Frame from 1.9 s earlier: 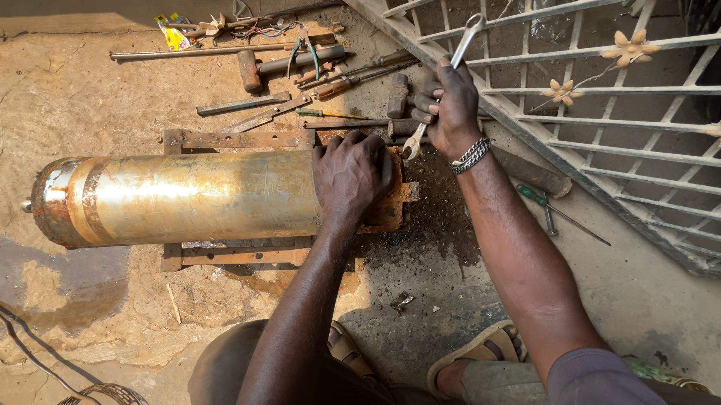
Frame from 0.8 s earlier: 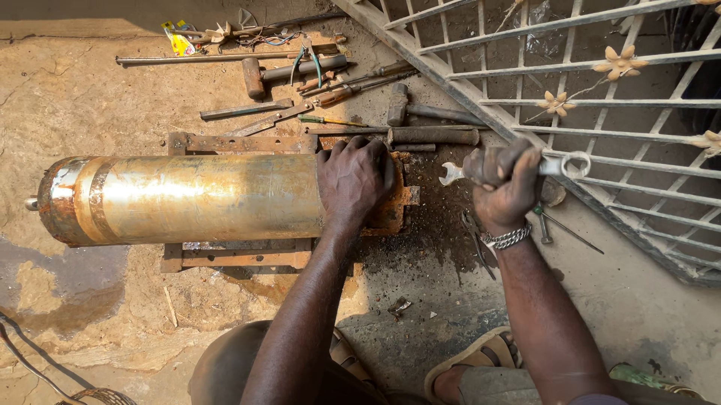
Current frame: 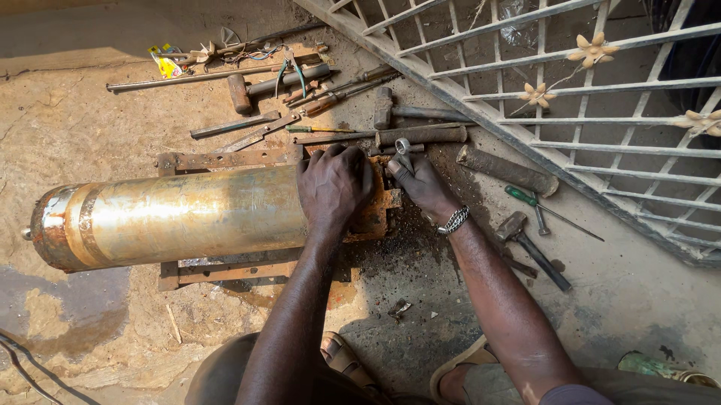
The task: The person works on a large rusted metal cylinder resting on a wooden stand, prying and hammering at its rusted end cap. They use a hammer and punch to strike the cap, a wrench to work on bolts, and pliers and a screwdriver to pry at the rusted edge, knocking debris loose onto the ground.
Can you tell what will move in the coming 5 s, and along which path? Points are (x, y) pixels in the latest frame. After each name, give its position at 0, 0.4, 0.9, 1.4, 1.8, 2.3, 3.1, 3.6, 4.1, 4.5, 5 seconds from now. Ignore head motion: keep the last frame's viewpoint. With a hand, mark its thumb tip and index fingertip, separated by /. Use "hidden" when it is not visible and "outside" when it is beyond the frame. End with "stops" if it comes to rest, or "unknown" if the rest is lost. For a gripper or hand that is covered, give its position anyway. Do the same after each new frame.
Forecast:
silver combination wrench: (401, 161) (408, 164) (407, 235) (415, 232) (421, 230) (429, 227) (450, 133) (398, 132) (405, 117) (383, 115) (365, 123)
left hand: (365, 162)/(355, 150) (364, 161)/(353, 150) (378, 172)/(367, 153) (392, 210)/(387, 178) (400, 208)/(389, 169) (376, 180)/(374, 163) (368, 160)/(368, 148) (374, 162)/(376, 148) (383, 160)/(371, 145) (388, 172)/(373, 131) (380, 172)/(368, 150)
right hand: (389, 168)/(395, 174) (387, 173)/(390, 168) (386, 207)/(384, 207) (377, 179)/(363, 172) (382, 193)/(369, 184) (421, 219)/(426, 222) (502, 104)/(449, 121) (412, 73)/(399, 101) (398, 89)/(389, 111) (425, 142)/(418, 130) (503, 267)/(498, 250)

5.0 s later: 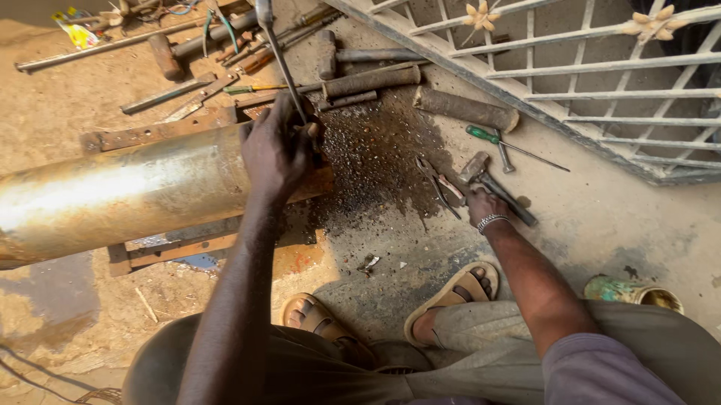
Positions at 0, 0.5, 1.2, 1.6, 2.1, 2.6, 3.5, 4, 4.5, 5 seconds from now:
large rusted metal cylinder: (130, 186) (121, 186) (124, 181) (138, 181) (138, 179) (138, 183) (128, 194) (137, 193) (123, 195) (116, 198)
silver combination wrench: (284, 70) (304, 71) (311, 104) (294, 111) (277, 146) (322, 197) (331, 203) (449, 106) (318, 70) (323, 79)
rusty steel chisel punch: hidden (424, 21) outside outside (319, 90) outside (455, 180) stops
left hand: (314, 124)/(299, 101) (317, 118)/(311, 118) (328, 126)/(317, 136) (319, 158)/(315, 135) (321, 161)/(319, 141) (325, 179)/(324, 159) (285, 145)/(279, 123) (283, 149)/(276, 119) (291, 147)/(282, 123) (297, 144)/(286, 122)
right hand: (472, 209)/(467, 193) (424, 64)/(421, 44) outside outside (316, 74)/(272, 36) (328, 58)/(282, 6) (368, 199)/(376, 159) (478, 71)/(452, 104) (279, 2)/(310, 48) (295, 25)/(308, 45)

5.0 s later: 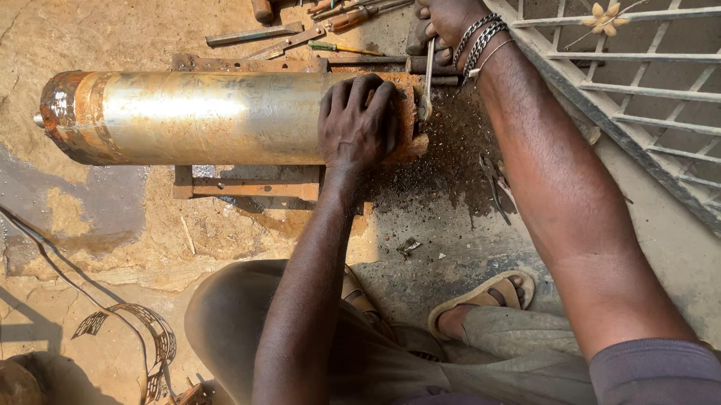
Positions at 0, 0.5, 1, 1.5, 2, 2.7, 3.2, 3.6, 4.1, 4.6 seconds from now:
large rusted metal cylinder: (233, 118) (232, 119) (230, 119) (234, 121) (235, 119) (253, 120) (238, 119) stops
silver combination wrench: (430, 51) (427, 50) (438, 46) (454, 35) (450, 19) (476, 187) stops
rusty steel chisel punch: (524, 184) (524, 184) (524, 184) (524, 184) (524, 184) (524, 184) (509, 177) (570, 133) (521, 69) (499, 111)
small sledgehammer with grey metal handle: (591, 178) (591, 178) (591, 178) (591, 178) (591, 178) (591, 178) (591, 178) (568, 188) (552, 195) (601, 191)
left hand: (390, 109)/(388, 85) (390, 109)/(389, 85) (388, 106)/(388, 83) (385, 117)/(390, 85) (386, 116)/(389, 86) (372, 111)/(380, 100) (369, 109)/(377, 95) (507, 161)/(543, 143) (458, 93)/(458, 63) (473, 98)/(489, 72)
right hand: outside/(428, 12) outside/(415, 13) outside outside/(445, 16) outside (451, 145)/(460, 142) (495, 179)/(504, 167) (565, 118)/(533, 128) (536, 209)/(552, 193) (570, 167)/(568, 159)

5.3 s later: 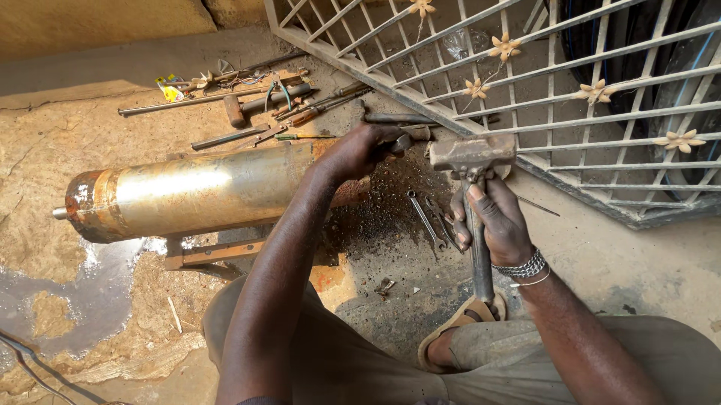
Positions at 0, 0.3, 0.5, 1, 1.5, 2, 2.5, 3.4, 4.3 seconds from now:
rusty steel chisel punch: (394, 144) (392, 147) (385, 150) (381, 134) (389, 140) (367, 122) (381, 135) (381, 132) (387, 141)
small sledgehammer with grey metal handle: (477, 208) (563, 136) (468, 180) (460, 194) (534, 122) (458, 202) (460, 203) (475, 197) (458, 204)
left hand: (395, 153)/(410, 134) (393, 154)/(407, 142) (383, 152)/(396, 140) (376, 146)/(392, 117) (388, 148)/(403, 132) (375, 142)/(385, 120) (377, 152)/(392, 120) (384, 150)/(389, 131) (385, 155)/(397, 131)
right hand: (480, 189)/(465, 186) (550, 134)/(544, 111) (444, 168)/(442, 160) (448, 176)/(444, 180) (538, 106)/(520, 111) (443, 181)/(444, 186) (444, 186)/(443, 192) (459, 181)/(449, 177) (440, 189)/(432, 189)

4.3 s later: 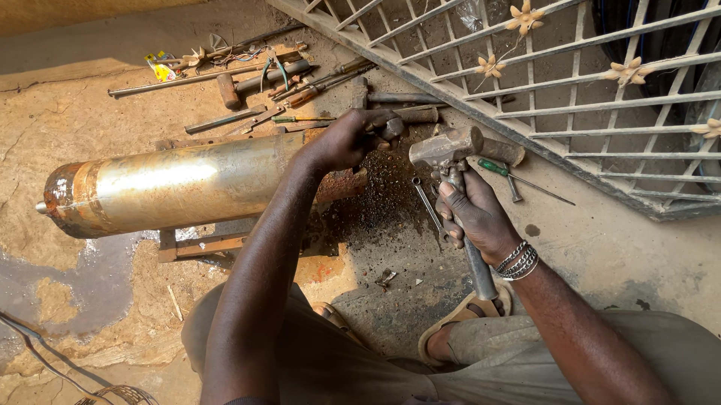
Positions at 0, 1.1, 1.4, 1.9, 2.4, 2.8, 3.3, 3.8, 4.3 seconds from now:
rusty steel chisel punch: (386, 129) (391, 136) (400, 143) (388, 126) (389, 138) (396, 144) (376, 156) (416, 149) (466, 240)
small sledgehammer with grey metal handle: (462, 205) (479, 189) (557, 144) (483, 191) (471, 200) (467, 205) (436, 211) (457, 224) (501, 214)
left hand: (385, 143)/(399, 116) (386, 146)/(405, 127) (400, 152)/(415, 133) (393, 139)/(407, 127) (386, 148)/(399, 127) (394, 151)/(408, 131) (390, 162)/(401, 155) (426, 165)/(425, 141) (464, 229)/(445, 215)
right hand: (443, 185)/(435, 182) (472, 179)/(467, 176) (575, 146)/(547, 142) (476, 171)/(468, 170) (458, 181)/(446, 178) (461, 183)/(447, 180) (424, 203)/(424, 195) (445, 218)/(456, 207) (486, 222)/(493, 204)

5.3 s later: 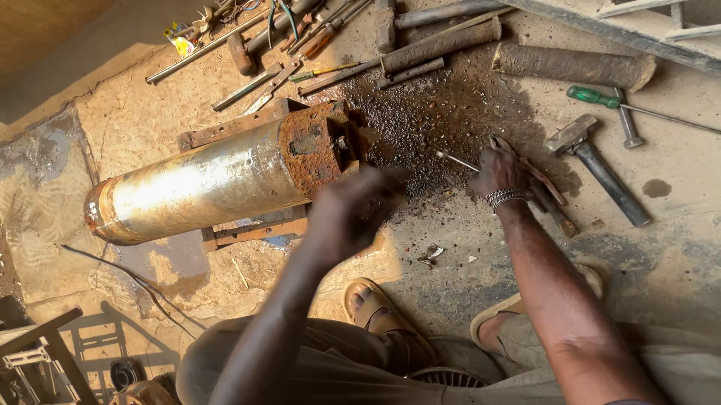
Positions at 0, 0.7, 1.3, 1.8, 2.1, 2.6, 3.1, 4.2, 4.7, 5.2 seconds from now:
silver combination wrench: (473, 169) (285, 93) (235, 175) (240, 260) (321, 231) (287, 73) (313, 46) (313, 40) (292, 58) (327, 242)
left hand: (386, 204)/(395, 190) (280, 121)/(279, 120) (291, 111)/(287, 111) (292, 106)/(294, 107) (297, 107)/(294, 114) (286, 111)/(290, 116) stops
right hand: (473, 170)/(481, 159) (344, 8)/(337, 53) (333, 113)/(329, 95) (362, 225)/(388, 212) (389, 241)/(416, 237) outside outside outside outside/(336, 3) (398, 216)/(421, 196)

